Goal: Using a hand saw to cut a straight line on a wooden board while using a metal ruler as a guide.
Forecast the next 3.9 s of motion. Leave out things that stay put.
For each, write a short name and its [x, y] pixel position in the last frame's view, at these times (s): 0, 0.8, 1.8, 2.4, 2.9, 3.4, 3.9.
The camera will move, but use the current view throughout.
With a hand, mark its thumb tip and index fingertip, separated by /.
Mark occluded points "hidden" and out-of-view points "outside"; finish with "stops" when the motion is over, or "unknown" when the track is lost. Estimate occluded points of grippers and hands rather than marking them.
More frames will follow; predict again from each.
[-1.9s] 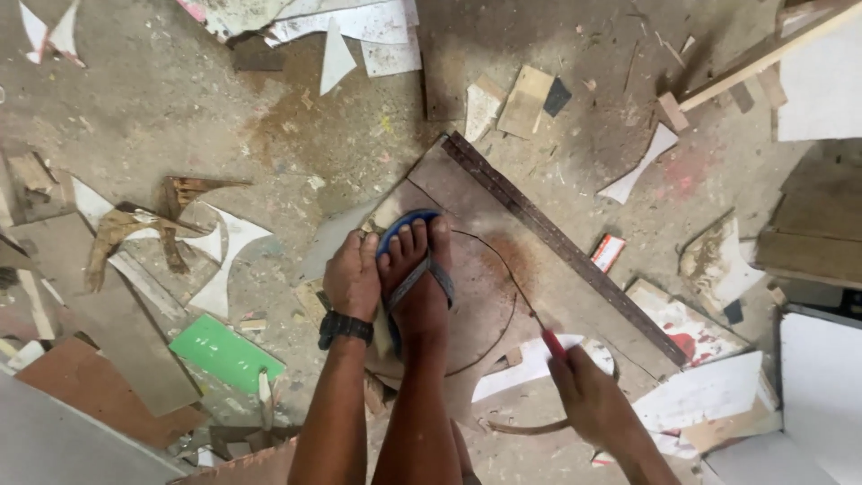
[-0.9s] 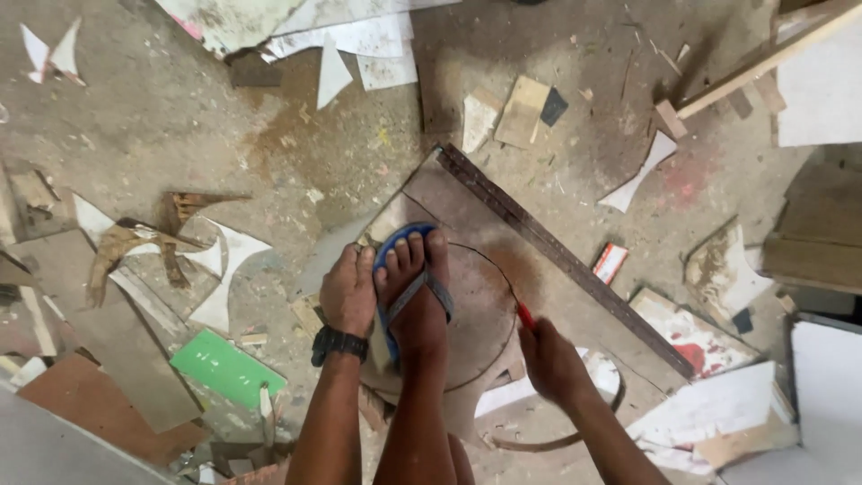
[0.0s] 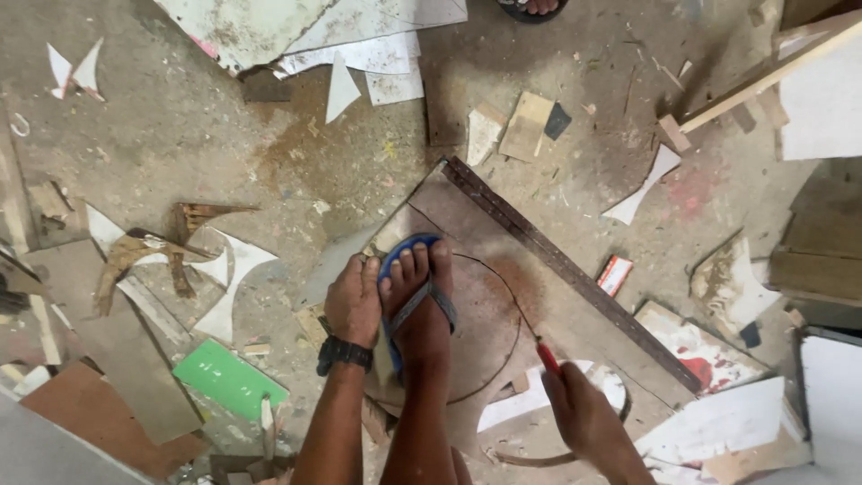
red-handled keyhole saw: [544, 352] [595, 444] [533, 340] [536, 345] [540, 349] [596, 438] [544, 353]
right hand: [547, 372]/[554, 391] [594, 461]/[596, 469] [538, 360]/[543, 381] [536, 360]/[543, 385] [547, 379]/[551, 409] [598, 458]/[585, 461] [546, 385]/[551, 381]

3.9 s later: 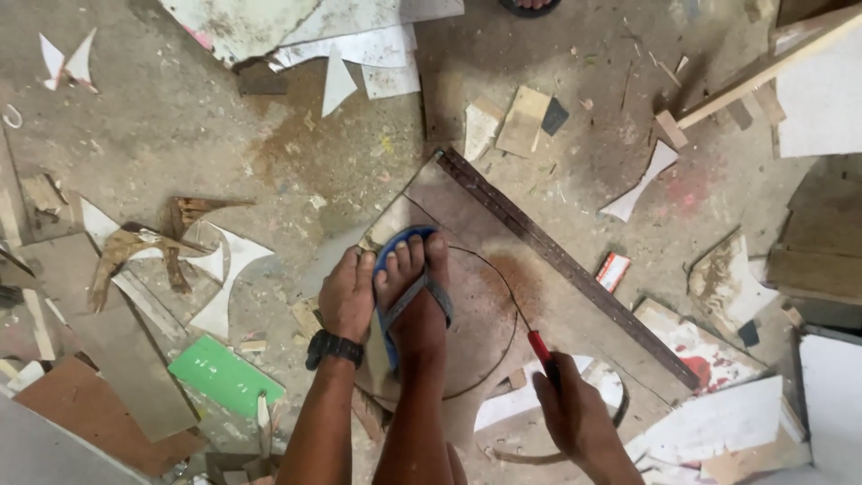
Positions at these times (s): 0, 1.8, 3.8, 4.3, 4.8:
red-handled keyhole saw: [536, 341] hidden [553, 391] [548, 380] [544, 371]

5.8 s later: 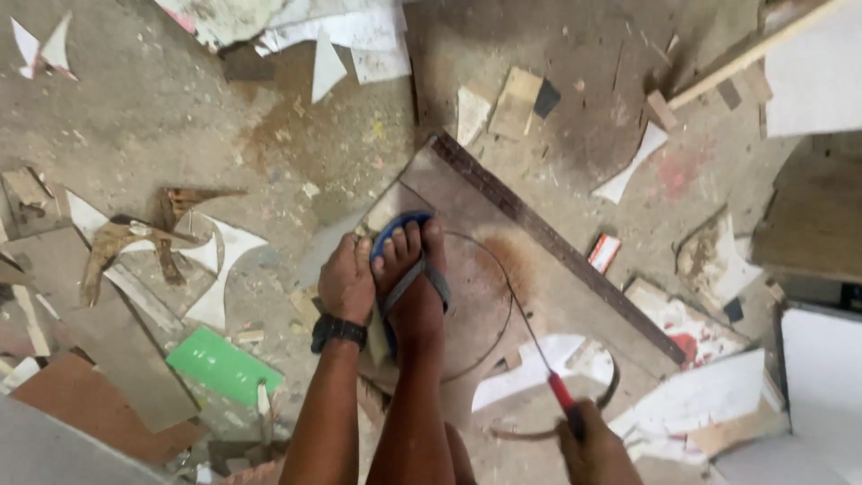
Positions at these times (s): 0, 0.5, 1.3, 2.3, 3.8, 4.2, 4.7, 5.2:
red-handled keyhole saw: [556, 384] [581, 424] hidden [554, 384] [524, 319] [558, 386] [546, 374] [526, 322]
right hand: [564, 415]/[575, 416] [564, 428]/[558, 412] unknown

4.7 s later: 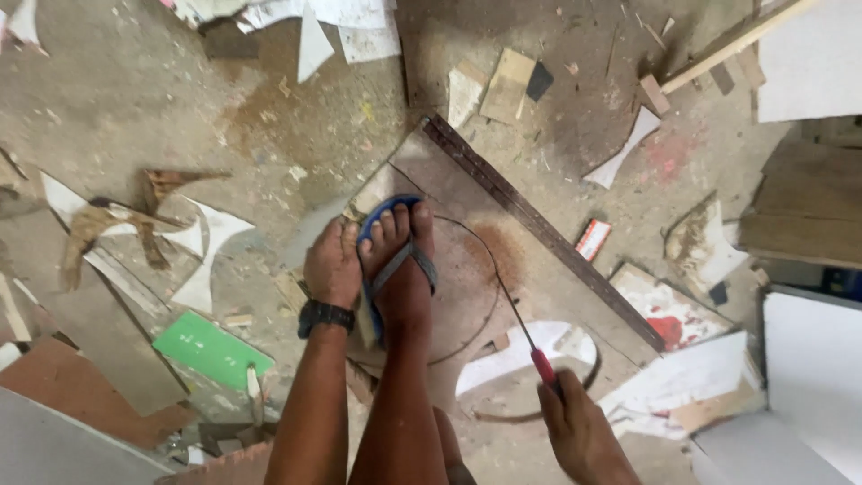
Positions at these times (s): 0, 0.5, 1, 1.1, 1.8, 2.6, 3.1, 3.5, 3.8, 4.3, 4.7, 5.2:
red-handled keyhole saw: [539, 357] [519, 305] [520, 322] [522, 320] [530, 344] [521, 317] [519, 310] [517, 308] [516, 305] [536, 343] [553, 374] [532, 329]
right hand: [551, 388]/[556, 402] [519, 337]/[526, 354] [517, 342]/[523, 356] [520, 342]/[527, 362] [532, 375]/[536, 394] [533, 352]/[524, 314] [533, 351]/[522, 313] unknown

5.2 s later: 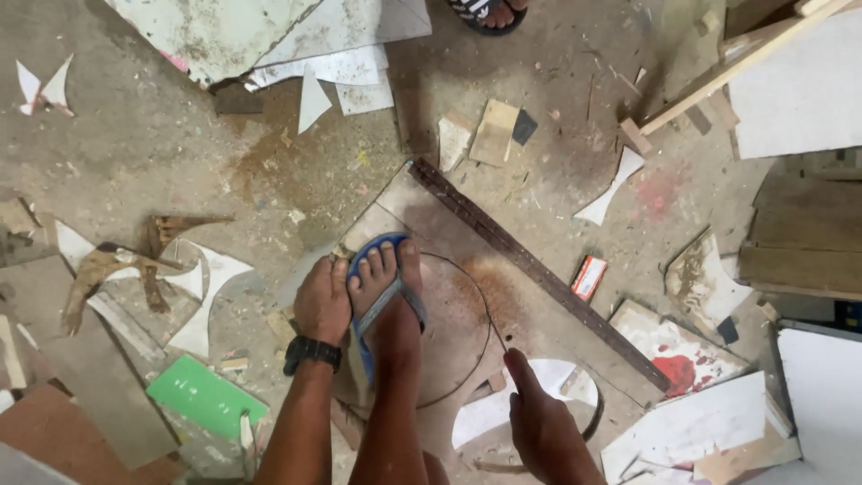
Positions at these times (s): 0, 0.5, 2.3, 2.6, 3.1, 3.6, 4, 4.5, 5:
red-handled keyhole saw: [509, 356] [511, 357] hidden [492, 322] [504, 339] [521, 400] [509, 354] [507, 354] [503, 345]
left hand: [338, 262]/[339, 271] [339, 262]/[340, 271] [338, 259]/[337, 263] [340, 259]/[340, 267] [340, 258]/[340, 265] [342, 260]/[343, 263] [390, 266]/[379, 248] [344, 260]/[346, 264] [339, 271]/[341, 276]

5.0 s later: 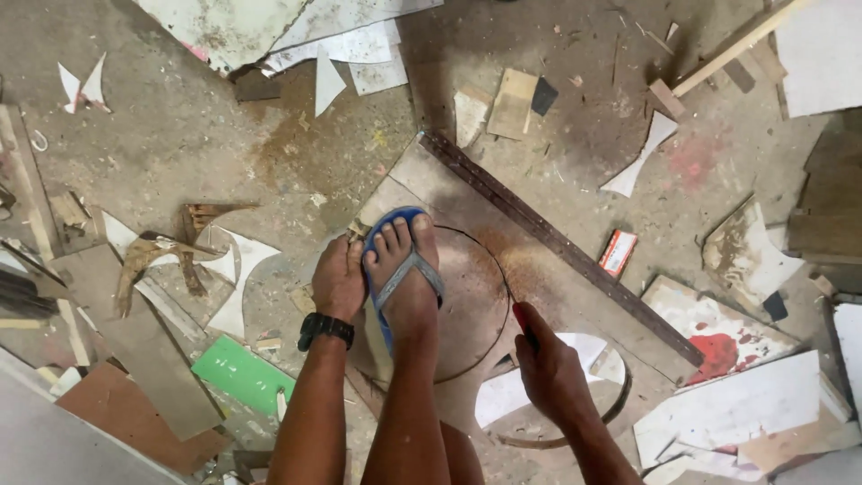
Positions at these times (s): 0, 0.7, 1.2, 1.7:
red-handled keyhole saw: [519, 311] [525, 330] [509, 301] [544, 374]
right hand: [524, 342]/[520, 306] [537, 370]/[525, 328] [519, 330]/[508, 296] [552, 412]/[550, 365]

